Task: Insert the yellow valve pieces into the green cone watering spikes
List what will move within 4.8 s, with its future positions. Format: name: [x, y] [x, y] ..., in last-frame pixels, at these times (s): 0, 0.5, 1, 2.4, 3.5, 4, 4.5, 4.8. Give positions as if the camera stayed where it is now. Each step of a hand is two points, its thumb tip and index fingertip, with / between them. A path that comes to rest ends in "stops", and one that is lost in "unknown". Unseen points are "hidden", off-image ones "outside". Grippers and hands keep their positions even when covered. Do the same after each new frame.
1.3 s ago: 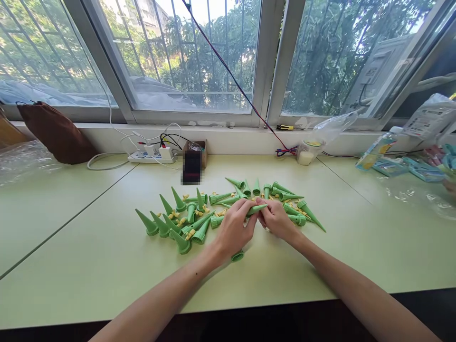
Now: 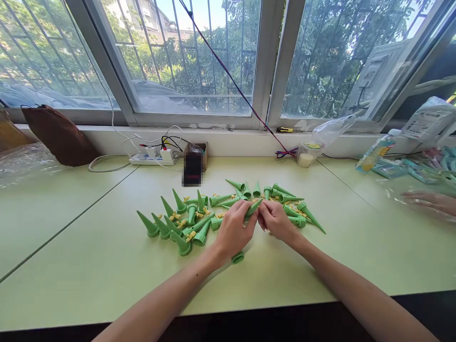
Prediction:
left hand: [256, 211]/[255, 216] [255, 211]/[253, 219] [256, 213]/[252, 221] [256, 215]/[251, 223] [255, 219]/[254, 224] [256, 220]/[255, 223] [257, 221]/[257, 225] [257, 222]/[259, 224]
right hand: [256, 202]/[262, 219] [256, 202]/[263, 220] [256, 204]/[263, 220] [256, 205]/[261, 220] [255, 210]/[263, 223] stops

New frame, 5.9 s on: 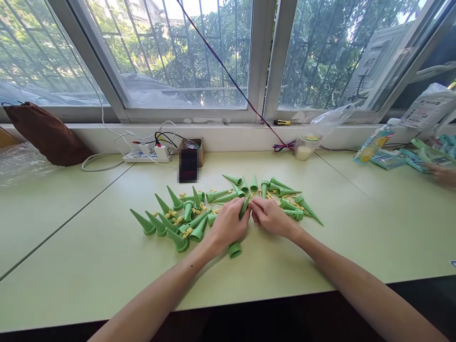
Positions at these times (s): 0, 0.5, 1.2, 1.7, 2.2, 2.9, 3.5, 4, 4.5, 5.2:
right hand: [250, 204]/[257, 217] [248, 205]/[248, 213] [249, 207]/[254, 217] [249, 209]/[250, 218] [249, 210]/[251, 219] [250, 210]/[256, 219] [249, 209]/[252, 218] [249, 203]/[256, 216] [249, 202]/[255, 215] [248, 204]/[251, 214]

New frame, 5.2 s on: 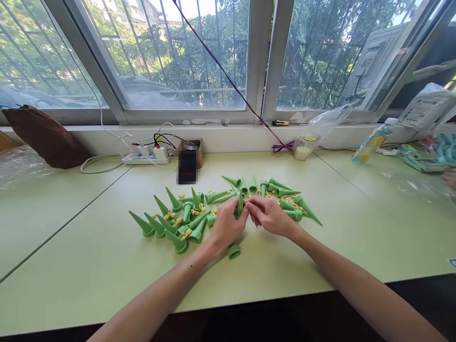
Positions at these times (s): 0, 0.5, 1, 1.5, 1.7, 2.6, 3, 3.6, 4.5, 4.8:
right hand: [247, 205]/[250, 215] [247, 207]/[251, 217] [248, 209]/[252, 219] [248, 210]/[252, 220] [248, 211]/[251, 220] [250, 202]/[253, 210] [251, 202]/[253, 212] [250, 201]/[252, 211] [261, 193]/[258, 196] [257, 198]/[255, 203]

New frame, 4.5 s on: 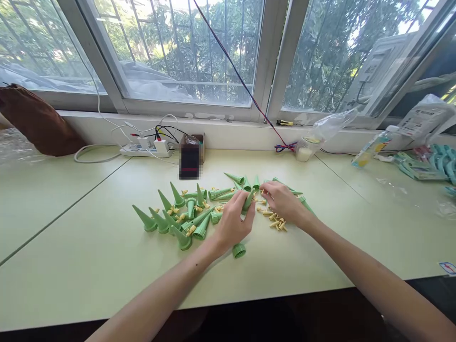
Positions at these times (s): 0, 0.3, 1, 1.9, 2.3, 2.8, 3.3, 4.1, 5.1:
small yellow valve pin: hidden hidden [255, 186] [254, 197] [255, 199] [253, 198] [253, 197] [254, 197] hidden
right hand: [264, 192]/[261, 195] [260, 197]/[257, 202] [257, 185]/[254, 186] [259, 194]/[256, 194] [259, 194]/[255, 196] [256, 195]/[254, 194] [254, 196]/[252, 205] [254, 196]/[258, 207] [253, 199]/[254, 207]

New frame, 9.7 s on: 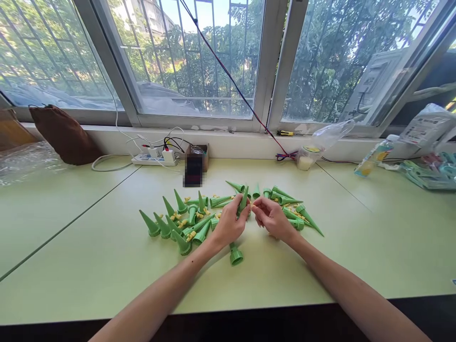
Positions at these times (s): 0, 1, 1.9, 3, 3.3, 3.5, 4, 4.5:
green cone watering spike: [243, 201] [243, 201] [244, 201] [255, 210] [251, 213] [254, 213] [259, 214] [235, 186]
yellow valve piece: [250, 203] [250, 205] [251, 205] [259, 217] [258, 216] hidden hidden hidden
small yellow valve pin: [252, 203] [253, 205] [252, 205] [260, 218] [259, 217] hidden hidden hidden
left hand: [251, 206]/[250, 207] [250, 205]/[250, 209] [249, 206]/[248, 210] [256, 215]/[255, 220] [256, 216]/[256, 219] [257, 219]/[260, 215] [265, 226]/[261, 234] [274, 242]/[260, 255]
right hand: [252, 207]/[254, 212] [252, 206]/[258, 219] [252, 208]/[259, 220] [265, 200]/[262, 210] [256, 206]/[259, 209] [255, 208]/[256, 208] [259, 203]/[261, 206] [240, 174]/[242, 180]

